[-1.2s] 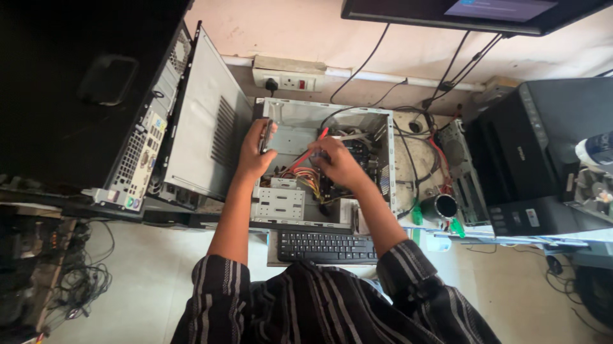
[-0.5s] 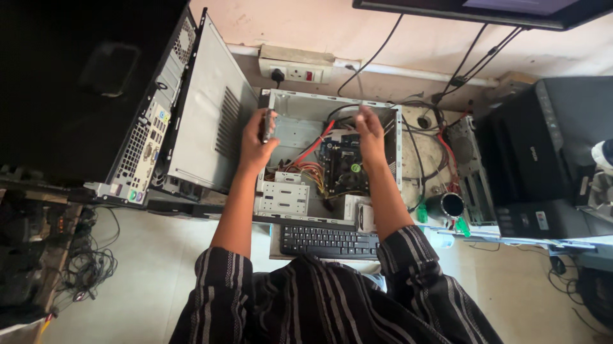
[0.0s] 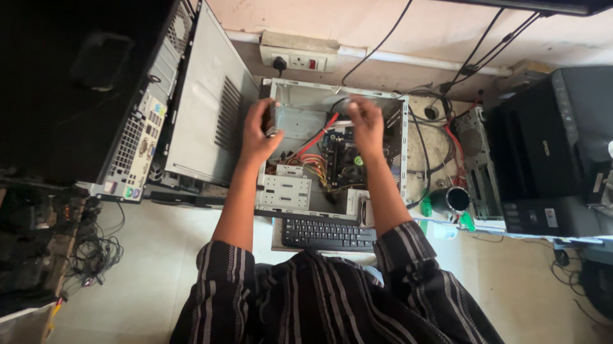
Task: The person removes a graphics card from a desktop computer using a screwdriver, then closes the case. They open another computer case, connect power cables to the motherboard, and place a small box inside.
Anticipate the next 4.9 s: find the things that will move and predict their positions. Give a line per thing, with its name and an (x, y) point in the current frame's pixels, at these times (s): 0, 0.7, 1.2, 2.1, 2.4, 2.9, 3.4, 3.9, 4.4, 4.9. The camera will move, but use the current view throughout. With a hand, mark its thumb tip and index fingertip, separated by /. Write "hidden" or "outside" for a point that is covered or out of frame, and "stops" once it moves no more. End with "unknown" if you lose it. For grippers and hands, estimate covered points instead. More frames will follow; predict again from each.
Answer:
black SSD with orange label: (270, 118) (295, 131) (293, 130) (298, 142) (299, 143) (298, 144) (298, 145) (273, 115) stops
grey SATA data cable: (349, 96) (381, 92) (401, 91) (318, 133) (317, 135) (316, 135) (315, 135) (302, 104) stops
left hand: (280, 130)/(275, 103) (295, 143)/(301, 115) (300, 146)/(299, 113) (299, 148)/(305, 127) (299, 147)/(307, 128) (297, 152)/(305, 129) (295, 153)/(303, 127) (278, 121)/(274, 95) (279, 120)/(274, 97) (274, 118)/(274, 94)
right hand: (350, 109)/(350, 103) (331, 146)/(334, 144) (428, 85)/(445, 80) (320, 148)/(318, 142) (318, 148)/(317, 145) (316, 148)/(316, 144) (312, 143)/(313, 137) (312, 153)/(317, 149) (320, 140)/(324, 138) (367, 224)/(354, 176)

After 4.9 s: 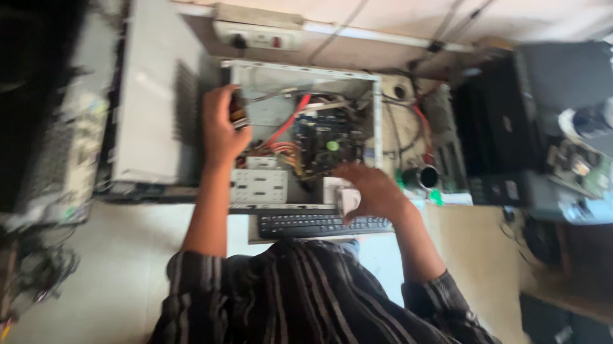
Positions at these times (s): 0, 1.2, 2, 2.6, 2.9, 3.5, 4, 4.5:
black SSD with orange label: (238, 109) (239, 110) (235, 110) (234, 109) (241, 114) stops
grey SATA data cable: (271, 95) (271, 95) (268, 94) (270, 90) (274, 98) (277, 106) stops
multicolored power cable with black connector: (281, 149) (281, 149) (267, 134) (305, 137) (281, 130) (273, 132) stops
silver hard drive with white label: (351, 202) (545, 145) hidden hidden hidden hidden hidden hidden
left hand: (239, 113)/(237, 87) (245, 116)/(238, 88) (243, 113)/(232, 87) (242, 113)/(230, 90) (247, 123)/(241, 94) (251, 129)/(249, 98) (250, 131)/(248, 98) (251, 129)/(245, 93)
right hand: (347, 217)/(331, 169) (501, 130)/(500, 122) (274, 128)/(271, 121) (331, 100)/(334, 103) (279, 123)/(277, 116) (276, 127)/(277, 128) (273, 125)/(274, 123) (273, 127)/(269, 116)

